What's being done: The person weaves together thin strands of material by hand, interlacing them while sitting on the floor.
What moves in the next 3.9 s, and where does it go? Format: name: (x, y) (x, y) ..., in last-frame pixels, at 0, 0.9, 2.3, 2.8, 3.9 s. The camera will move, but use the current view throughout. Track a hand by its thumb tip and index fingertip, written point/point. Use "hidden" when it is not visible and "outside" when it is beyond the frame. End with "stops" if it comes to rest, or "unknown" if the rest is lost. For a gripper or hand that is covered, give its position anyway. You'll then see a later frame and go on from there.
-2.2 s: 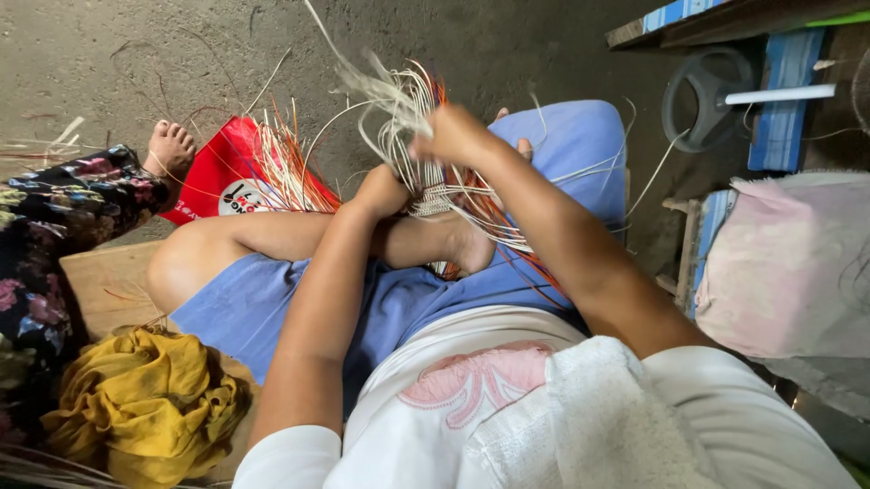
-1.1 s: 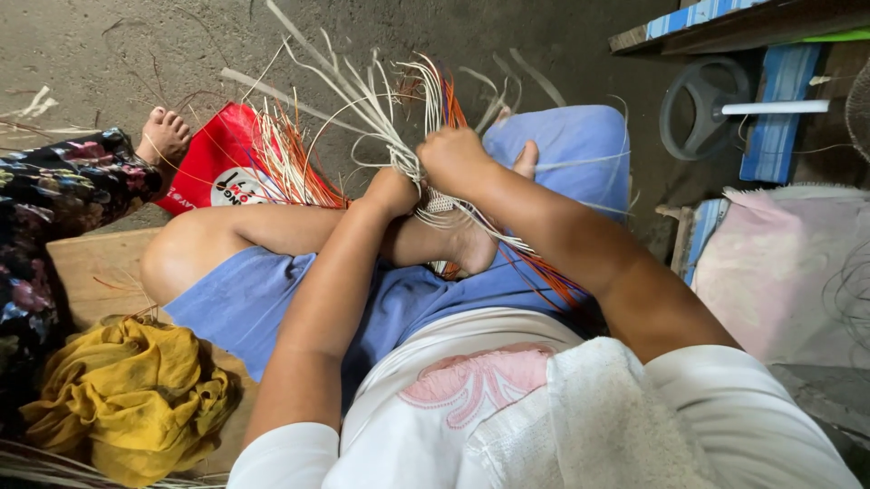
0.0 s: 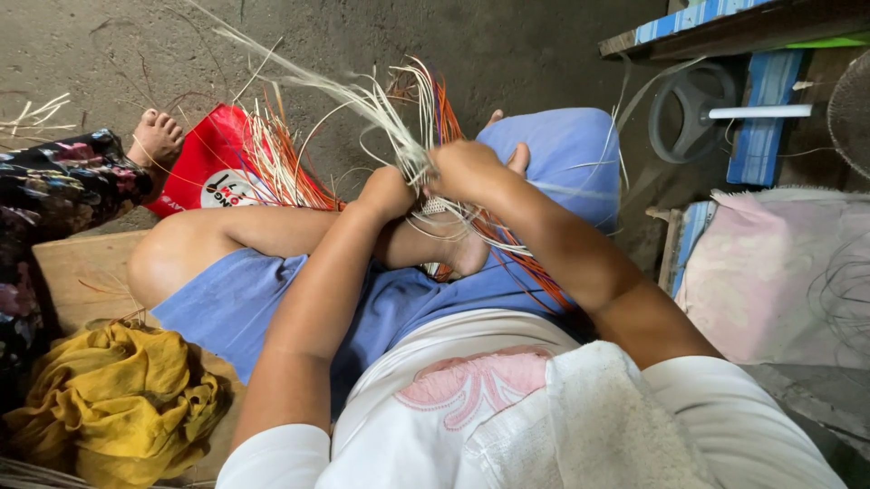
orange and cream weaving with loose strands: (434, 197) (431, 196) (432, 238) (429, 239) (414, 232)
left hand: (422, 178)/(415, 185) (416, 171)/(409, 175) (386, 119)/(396, 97) (367, 58)/(365, 66) (316, 71)/(361, 58)
right hand: (427, 192)/(440, 177) (408, 171)/(432, 165) (480, 170)/(447, 202) (463, 122)/(467, 118) (282, 428)/(283, 422)

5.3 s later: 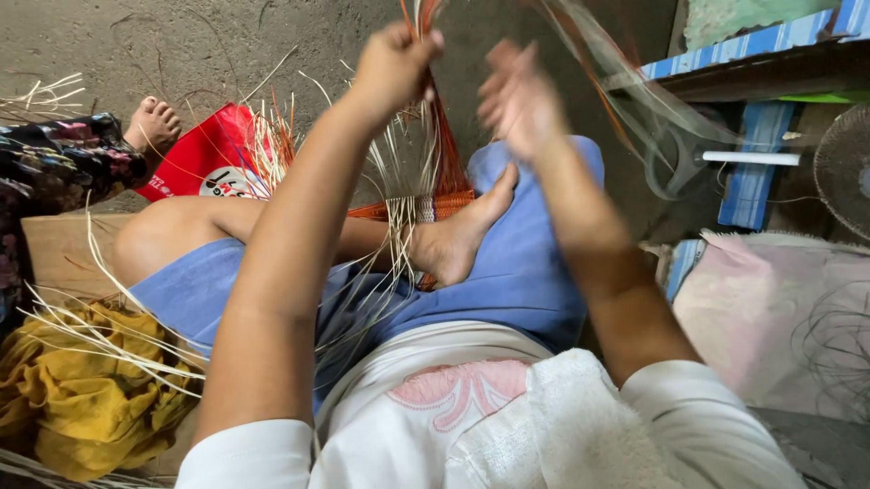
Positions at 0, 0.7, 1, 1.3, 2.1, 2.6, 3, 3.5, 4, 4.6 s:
left hand: (441, 34)/(432, 50) (400, 186)/(390, 170) (414, 199)/(403, 188) (411, 195)/(400, 189) (414, 190)/(403, 190) (412, 187)/(402, 179) (410, 185)/(404, 185) (413, 195)/(409, 192) (410, 186)/(409, 183) (416, 186)/(410, 183)
right hand: (531, 50)/(490, 53) (409, 186)/(427, 175) (414, 191)/(432, 180) (409, 191)/(429, 179) (420, 202)/(433, 193) (417, 183)/(430, 176) (420, 179)/(438, 176) (420, 181)/(436, 174) stops

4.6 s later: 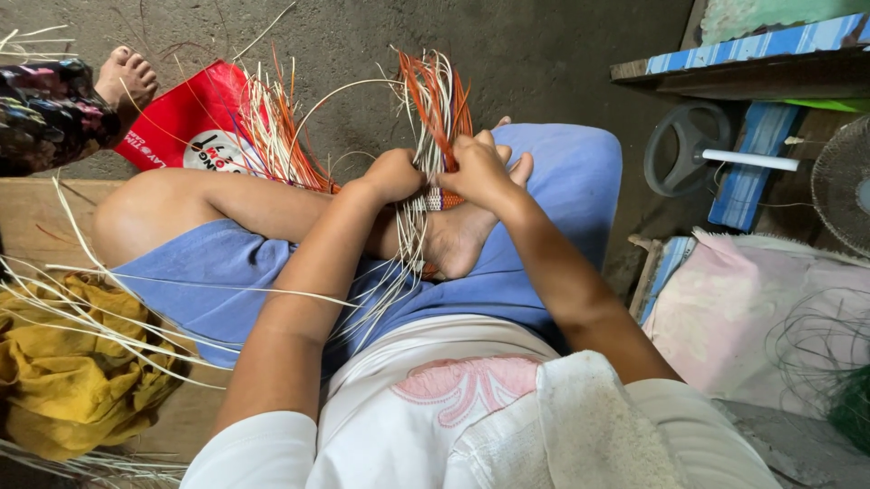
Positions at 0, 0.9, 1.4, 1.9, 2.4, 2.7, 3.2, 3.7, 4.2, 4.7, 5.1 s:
right hand: (436, 179)/(457, 171) (436, 154)/(454, 144) (437, 177)/(459, 169) (436, 144)/(454, 138) (437, 175)/(455, 172) (442, 170)/(454, 160) (437, 176)/(453, 173) (439, 143)/(456, 137) (448, 199)/(463, 191) (441, 180)/(463, 171) (443, 194)/(463, 179)

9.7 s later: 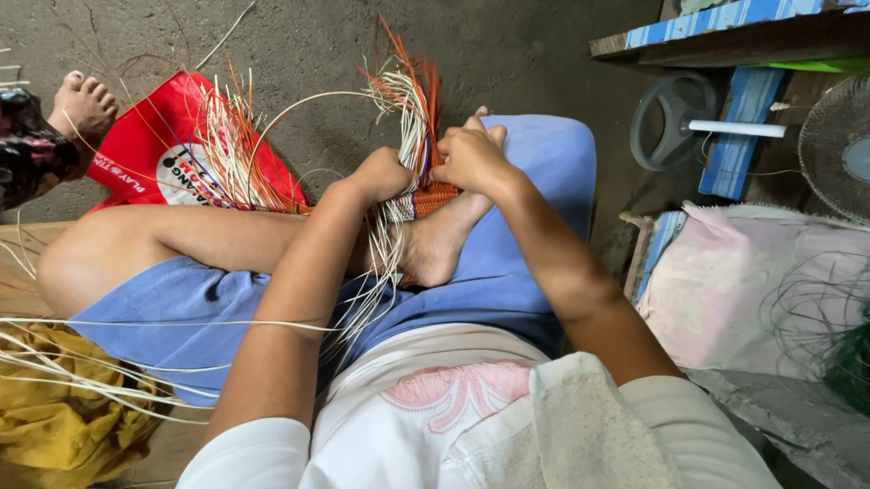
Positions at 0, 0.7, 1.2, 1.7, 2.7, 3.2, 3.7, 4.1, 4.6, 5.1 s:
right hand: (430, 173)/(448, 167) (436, 185)/(448, 171) (435, 183)/(449, 176) (435, 185)/(449, 169) (432, 175)/(448, 161) (442, 196)/(450, 191) (441, 172)/(450, 169) (443, 196)/(449, 193) (441, 184)/(447, 178) (448, 183)/(448, 187)

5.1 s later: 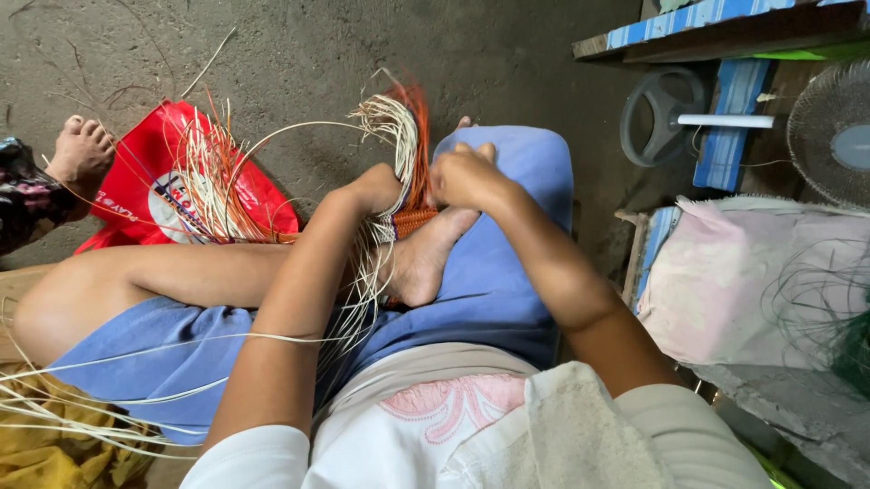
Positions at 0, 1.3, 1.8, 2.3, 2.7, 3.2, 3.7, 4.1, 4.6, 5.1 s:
orange and cream weaving with loose strands: (406, 205) (405, 201) (403, 207) (397, 205) (398, 214) (394, 234) (379, 233) (373, 238) (375, 239) (362, 245)
left hand: (413, 192)/(399, 197) (405, 175)/(399, 182) (417, 176)/(409, 170) (404, 176)/(400, 165) (401, 169)/(394, 157) (405, 142)/(396, 127) (362, 119)/(348, 109) (355, 113)/(350, 110) (297, 95)/(311, 106) (193, 133)/(173, 108)
right hand: (436, 194)/(436, 198) (415, 163)/(408, 159) (386, 226)/(405, 148) (410, 188)/(409, 157) (414, 209)/(401, 192) (410, 256)/(421, 246) (514, 142)/(509, 147) (519, 186)/(500, 164) (628, 120)/(614, 109) (367, 327)/(316, 306)

